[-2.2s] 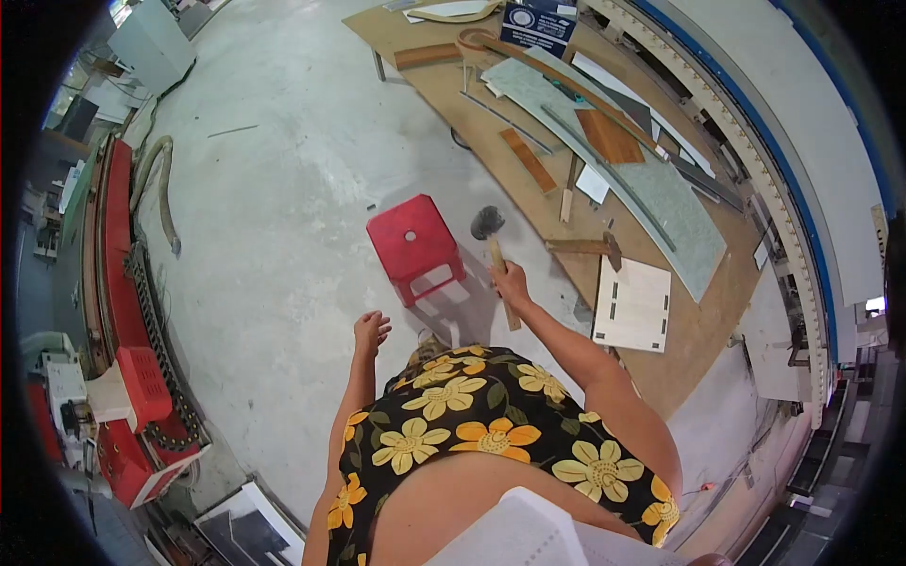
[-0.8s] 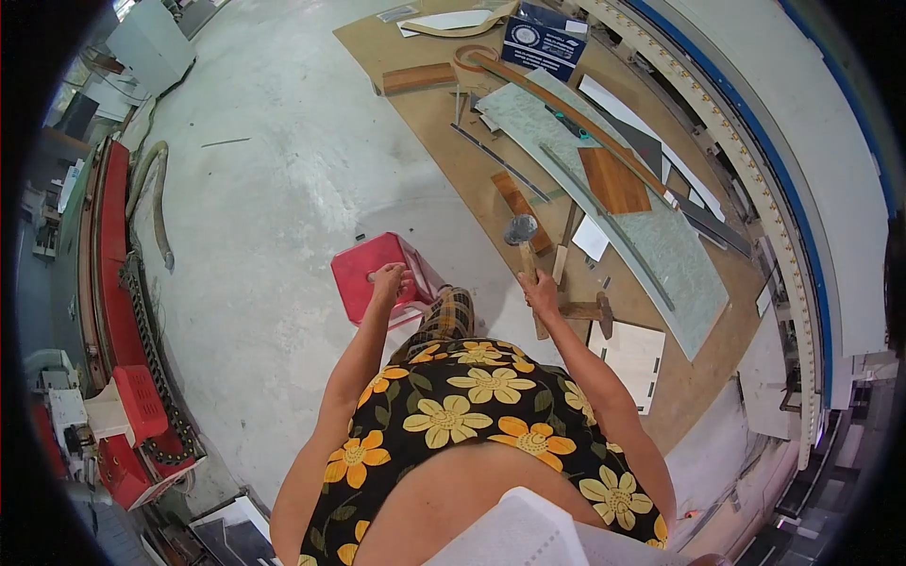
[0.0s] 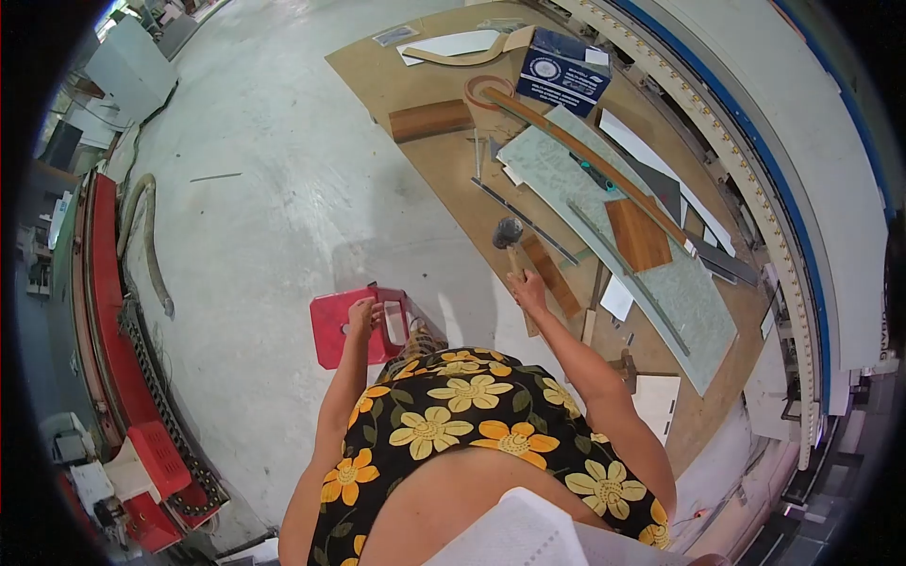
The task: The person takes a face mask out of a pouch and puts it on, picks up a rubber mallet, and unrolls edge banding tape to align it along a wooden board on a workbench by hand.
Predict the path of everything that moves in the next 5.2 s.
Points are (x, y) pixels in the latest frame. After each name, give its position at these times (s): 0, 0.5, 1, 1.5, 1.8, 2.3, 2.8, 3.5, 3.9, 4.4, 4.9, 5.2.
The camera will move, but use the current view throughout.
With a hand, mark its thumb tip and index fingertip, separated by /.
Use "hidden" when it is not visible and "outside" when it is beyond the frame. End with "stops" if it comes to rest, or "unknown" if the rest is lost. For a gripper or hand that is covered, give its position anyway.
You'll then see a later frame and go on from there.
rubber mallet with wooden handle: (514, 258) (487, 210) (509, 177) (535, 171) (551, 172) (549, 170) (547, 172) (544, 171) stops
roll of orange-brown edge banding tape: (490, 92) (490, 92) (490, 92) (490, 92) (490, 92) (490, 92) (487, 86) (430, 51) (451, 73) (480, 101) (509, 123) (516, 139)
left hand: (371, 296)/(373, 297) (358, 237)/(359, 240) (384, 168)/(384, 173) (412, 143)/(413, 148) (429, 122)/(430, 127) (469, 96)/(472, 91) (469, 91)/(472, 90) (424, 36)/(421, 38) (445, 53)/(445, 55) (477, 82)/(481, 82) (507, 102)/(513, 100) (519, 111)/(526, 110)
right hand: (508, 274)/(514, 281) (480, 218)/(486, 226) (502, 184)/(508, 191) (526, 176)/(529, 185) (538, 176)/(541, 186) (535, 173)/(541, 181) (536, 172)/(543, 179) (529, 178)/(545, 173) (524, 181)/(544, 177) (529, 176)/(549, 172) (541, 160)/(547, 148) (545, 172)/(550, 161)

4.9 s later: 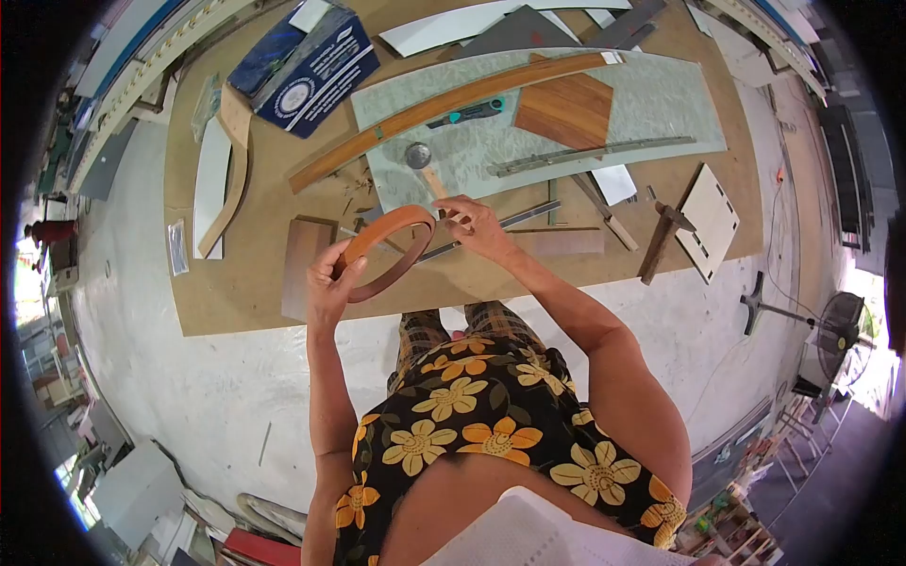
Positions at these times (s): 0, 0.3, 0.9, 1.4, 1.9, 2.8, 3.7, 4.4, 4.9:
rubber mallet with wooden handle: (430, 178) (430, 178) (430, 178) (430, 178) (430, 178) (430, 178) (421, 181) (401, 186) (401, 186)
roll of orange-brown edge banding tape: (385, 250) (411, 249) (453, 254) (445, 275) (419, 271) (383, 254) (345, 267) (325, 265) (316, 271)
left hand: (363, 260)/(357, 241) (392, 263)/(388, 242) (445, 264)/(443, 239) (446, 274)/(441, 258) (414, 289)/(407, 277) (361, 264)/(361, 255) (330, 273)/(326, 270) (311, 272)/(308, 270) (302, 281)/(301, 278)
right hand: (454, 226)/(440, 205) (477, 237)/(464, 217) (544, 241)/(543, 233) (554, 249)/(550, 246) (517, 243)/(513, 241) (455, 233)/(458, 228) (410, 232)/(427, 228) (365, 161)/(367, 154) (395, 124)/(391, 118)

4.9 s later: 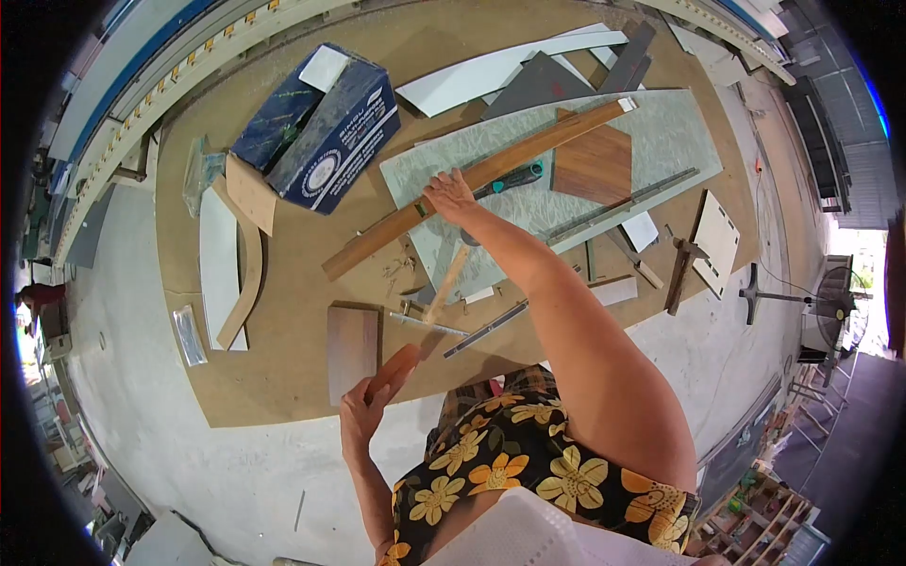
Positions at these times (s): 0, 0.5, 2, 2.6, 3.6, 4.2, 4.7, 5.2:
roll of orange-brown edge banding tape: (392, 374) (416, 373) (594, 407) (537, 439) (538, 428) (574, 413) (608, 403) (642, 384)
long narrow wood-grain board: (484, 171) (485, 158) (625, 305) (573, 324) (558, 314) (582, 306) stops
left hand: (385, 389)/(379, 385) (405, 389)/(399, 385) (590, 420)/(579, 413) (533, 450)/(523, 444) (534, 439)/(525, 435) (570, 423)/(558, 415) (608, 411)/(596, 407) (641, 396)/(633, 390)
right hand: (437, 198)/(431, 191) (459, 188)/(439, 167) (595, 330)/(592, 327) (517, 355)/(513, 350) (513, 342)/(503, 329) (595, 380)/(593, 367) (634, 392)/(632, 390) (634, 389)/(630, 388)

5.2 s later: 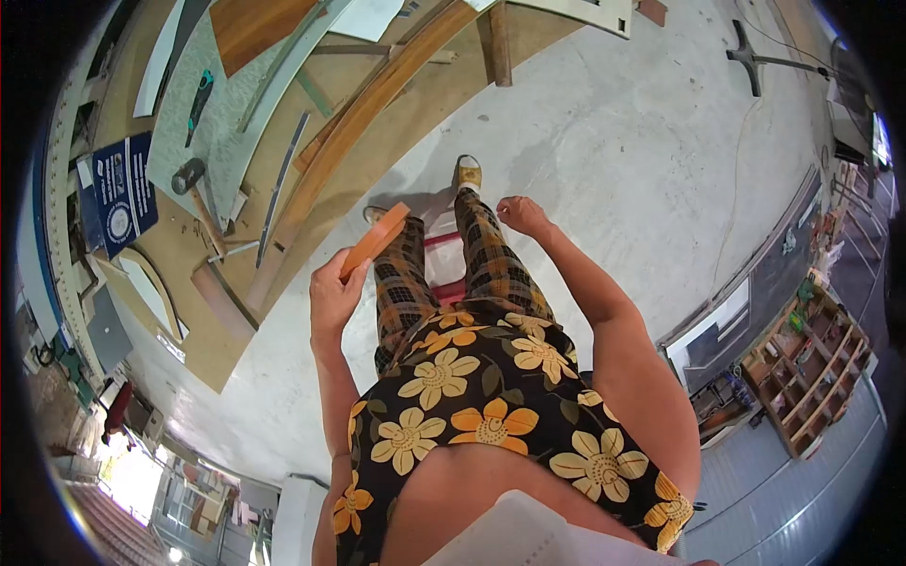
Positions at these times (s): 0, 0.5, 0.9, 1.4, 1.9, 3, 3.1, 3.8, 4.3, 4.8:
roll of orange-brown edge banding tape: (375, 239) (370, 234) (343, 250) (312, 267) (330, 225) (365, 294) (370, 303) (346, 305) (331, 273) (335, 259)
red plastic stool: (447, 287) (447, 287) (412, 295) (411, 288) (412, 261) (399, 207) stops
left hand: (366, 262)/(358, 255) (357, 258)/(353, 248) (341, 274)/(339, 262) (309, 285)/(306, 270) (324, 249)/(322, 235) (350, 311)/(346, 303) (349, 318)/(344, 308) (331, 326)/(324, 317) (328, 289)/(316, 279) (324, 283)/(312, 271)
right hand: (503, 213)/(502, 212) (496, 234)/(497, 233) (458, 293)/(462, 285) (458, 269)/(464, 264) (465, 241)/(470, 237) (478, 183)/(482, 182) (472, 182)/(474, 178) (385, 276)/(368, 259) (410, 210)/(402, 200) (434, 190)/(427, 178)

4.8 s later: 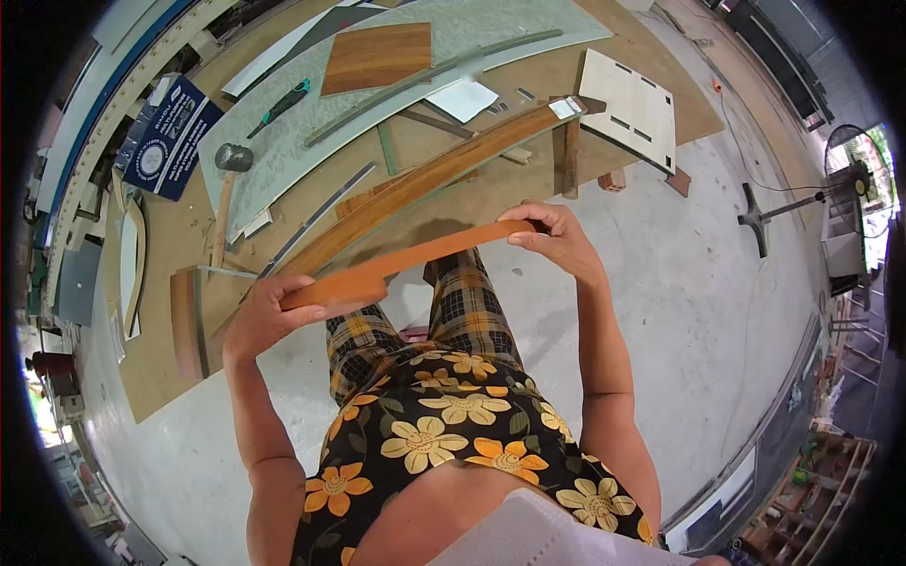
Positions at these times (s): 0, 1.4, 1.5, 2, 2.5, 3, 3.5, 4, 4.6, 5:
roll of orange-brown edge banding tape: (354, 286) (188, 391) (183, 390) (161, 371) (183, 340) (183, 333) (184, 337) (191, 326) (202, 307) (204, 308)
left hand: (322, 315)/(312, 298) (183, 398)/(178, 396) (177, 395)/(173, 392) (148, 375)/(147, 371) (158, 355)/(155, 339) (161, 344)/(159, 326) (163, 347)/(161, 328) (176, 322)/(176, 310) (182, 305)/(181, 293) (184, 312)/(183, 295)
right hand: (511, 241)/(505, 227) (414, 129)/(404, 119) (445, 131)/(435, 120) (473, 150)/(468, 137) (485, 161)/(481, 143) (495, 161)/(498, 139) (500, 154)/(506, 139) (545, 123)/(566, 110) (573, 108)/(589, 105) (575, 115)/(596, 119)

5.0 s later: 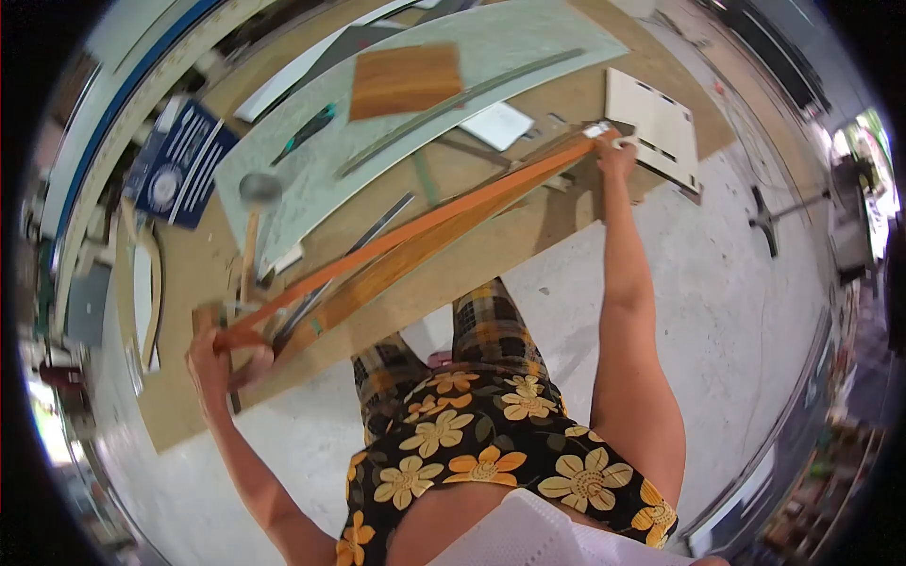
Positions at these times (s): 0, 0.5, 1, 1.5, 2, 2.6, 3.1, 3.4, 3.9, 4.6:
roll of orange-brown edge banding tape: (246, 348) (229, 355) (225, 369) (247, 422) (276, 417) (280, 401) (279, 400) (276, 403) (276, 418) (260, 451)
long narrow wood-grain board: (394, 265) (394, 265) (394, 265) (394, 265) (394, 265) (404, 254) (406, 249) (408, 245) (414, 272) (397, 325)
left hand: (221, 349)/(218, 332) (200, 370)/(194, 354) (194, 380)/(189, 366) (220, 418)/(217, 413) (255, 411)/(247, 396) (256, 390)/(244, 365) (257, 387)/(250, 363) (255, 385)/(249, 362) (257, 406)/(248, 386) (249, 433)/(243, 420)
right hand: (600, 139)/(620, 142) (597, 134)/(594, 148) (596, 134)/(597, 142) (599, 140)/(597, 140) (582, 141)/(587, 136) (581, 149)/(578, 148) (581, 153)/(572, 152) (575, 146)/(567, 146) (575, 169)/(573, 167) (549, 225)/(543, 219)

